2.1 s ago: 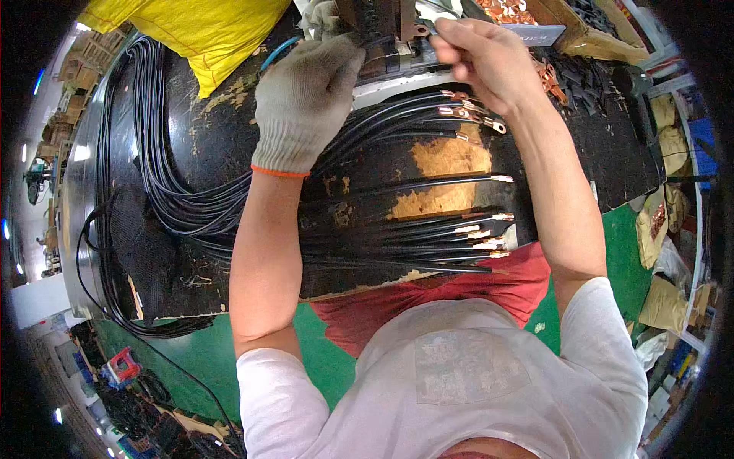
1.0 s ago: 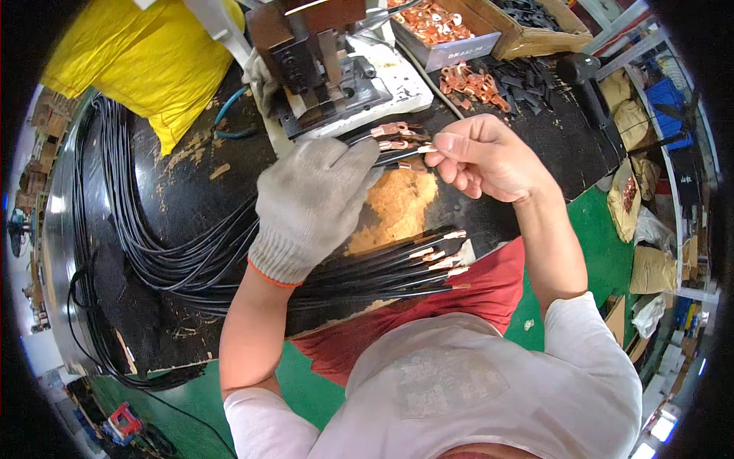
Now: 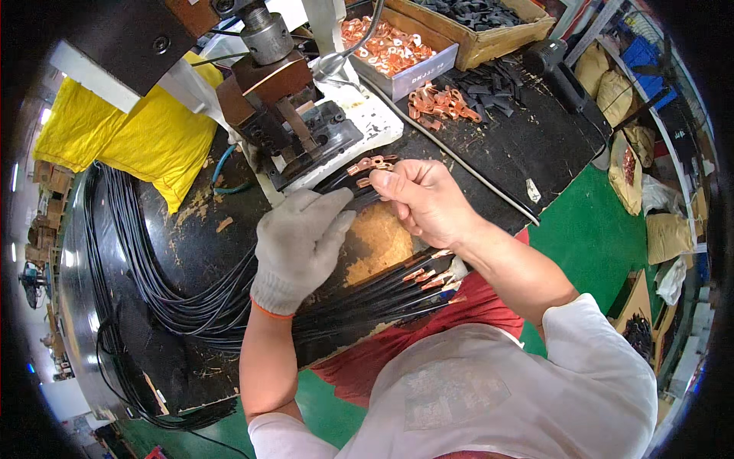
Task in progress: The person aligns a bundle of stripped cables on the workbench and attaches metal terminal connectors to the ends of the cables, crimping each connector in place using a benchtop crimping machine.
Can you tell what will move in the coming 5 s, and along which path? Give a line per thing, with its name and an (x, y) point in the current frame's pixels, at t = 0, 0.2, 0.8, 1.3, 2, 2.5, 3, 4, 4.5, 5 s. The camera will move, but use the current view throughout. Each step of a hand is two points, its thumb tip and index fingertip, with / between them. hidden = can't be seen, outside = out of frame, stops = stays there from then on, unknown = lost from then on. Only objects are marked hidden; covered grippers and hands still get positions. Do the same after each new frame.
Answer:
black cable with stripped end: (360, 197) (359, 195) (332, 160) (299, 152) (300, 154) (300, 150) (297, 143) (287, 139) (288, 141) hidden
black cable with stripped end: hidden hidden hidden hidden hidden hidden hidden hidden (377, 278) (371, 231)
copper ring terminal: (380, 184) (388, 188) (358, 155) (320, 140) (322, 142) (319, 139) (317, 132) (318, 119) (320, 115) hidden
copper ring terminal: hidden hidden (466, 114) (468, 122) (460, 124) (367, 136) hidden hidden hidden hidden
left hand: (344, 216)/(341, 194) (340, 214)/(339, 195) (316, 193)/(317, 168) (285, 176)/(285, 154) (286, 178)/(287, 157) (285, 173)/(286, 153) (279, 170)/(279, 149) (277, 161)/(273, 145) (277, 163)/(272, 147) (348, 244)/(335, 236)
right hand: (381, 171)/(392, 197) (413, 189)/(395, 166) (470, 121)/(475, 117) (477, 130)/(476, 122) (466, 126)/(470, 123) (371, 128)/(375, 138) (326, 124)/(325, 130) (318, 106)/(323, 120) (322, 106)/(326, 119) (420, 269)/(414, 250)

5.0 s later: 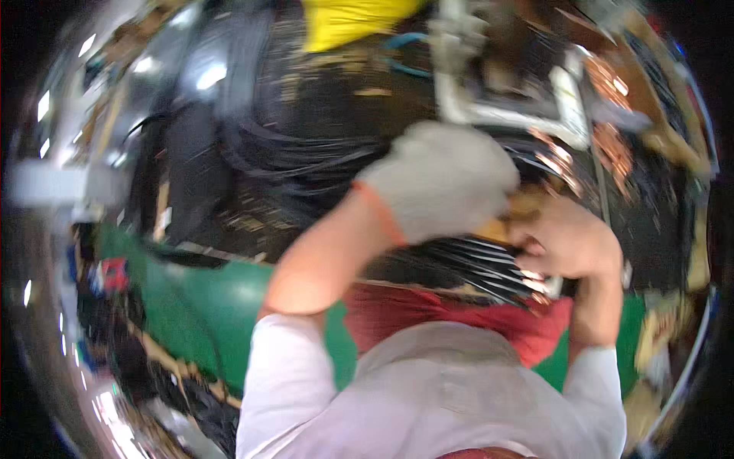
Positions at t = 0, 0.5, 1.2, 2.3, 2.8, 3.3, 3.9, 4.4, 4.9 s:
black cable with stripped end: (523, 203) (558, 153) (523, 138) (511, 121) hidden hidden (500, 86) (501, 76) (496, 70)
copper ring terminal: hidden hidden hidden (522, 129) hidden hidden (522, 97) (527, 83) (531, 79)
left hand: (494, 198)/(484, 182) (538, 167)/(519, 157) (497, 140)/(496, 129) (491, 138)/(508, 117) (519, 122)/(512, 123) (512, 127)/(523, 109) (470, 94)/(480, 74) (474, 82)/(477, 65) (472, 78)/(471, 60)
right hand: (521, 265)/(528, 245) (592, 148)/(587, 164) (570, 152)/(566, 162) (528, 132)/(527, 158) unknown

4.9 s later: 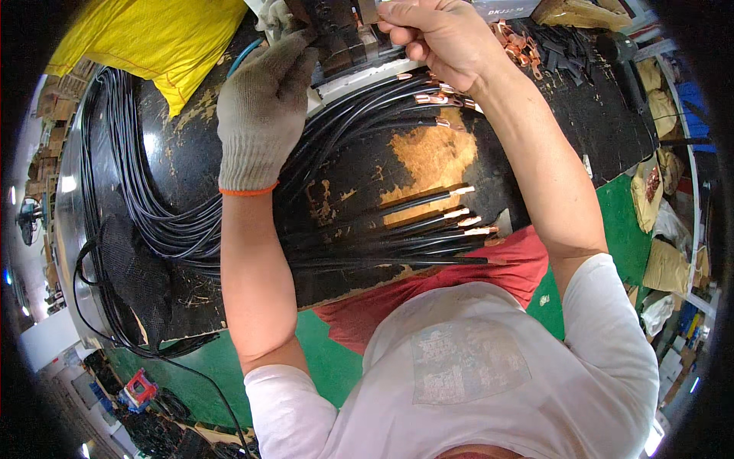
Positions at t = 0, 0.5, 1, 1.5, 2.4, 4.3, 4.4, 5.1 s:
black cable with stripped end: (330, 34) (332, 36) (364, 72) hidden hidden hidden hidden hidden
black cable with stripped end: (398, 207) (398, 207) (396, 214) (384, 89) (382, 80) (346, 43) (345, 44) (337, 37)
copper ring terminal: hidden hidden hidden hidden (420, 72) (378, 34) (377, 34) (379, 18)
left hand: (311, 58)/(304, 40) (311, 58)/(307, 39) (349, 85)/(348, 65) (360, 111)/(357, 92) (353, 97)/(352, 67) (322, 65)/(322, 41) (321, 65)/(321, 42) unknown
right hand: (384, 7)/(386, 22) (383, 7)/(387, 22) (448, 218)/(436, 195) (416, 66)/(421, 93) (447, 15)/(421, 63) (395, 27)/(389, 38) (393, 24)/(387, 35) (386, 5)/(383, 16)

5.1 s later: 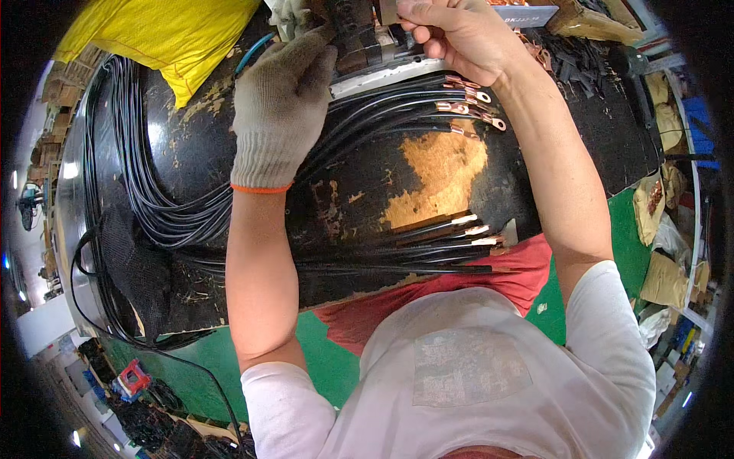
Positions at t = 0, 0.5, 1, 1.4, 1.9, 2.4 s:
right hand: (404, 6)/(401, 16) (399, 4)/(397, 15) outside/(430, 3) unknown

